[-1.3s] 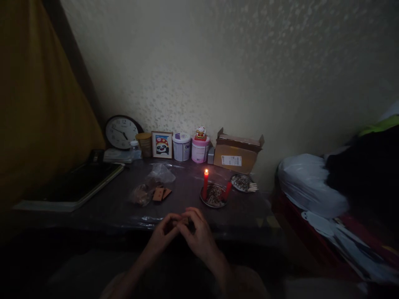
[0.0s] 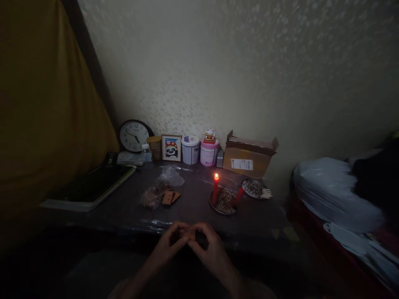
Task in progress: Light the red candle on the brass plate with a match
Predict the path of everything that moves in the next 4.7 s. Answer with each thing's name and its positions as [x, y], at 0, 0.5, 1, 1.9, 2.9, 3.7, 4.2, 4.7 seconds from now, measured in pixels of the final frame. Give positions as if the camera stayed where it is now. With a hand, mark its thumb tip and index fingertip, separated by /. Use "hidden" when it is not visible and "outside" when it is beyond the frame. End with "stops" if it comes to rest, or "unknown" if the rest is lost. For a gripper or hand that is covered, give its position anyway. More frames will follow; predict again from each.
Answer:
right hand: [192, 241]/[191, 233] [193, 242]/[190, 232] [193, 241]/[190, 232] [193, 243]/[188, 232] [192, 243]/[188, 233] [193, 245]/[188, 233] [193, 245]/[188, 232] [193, 250]/[188, 234]

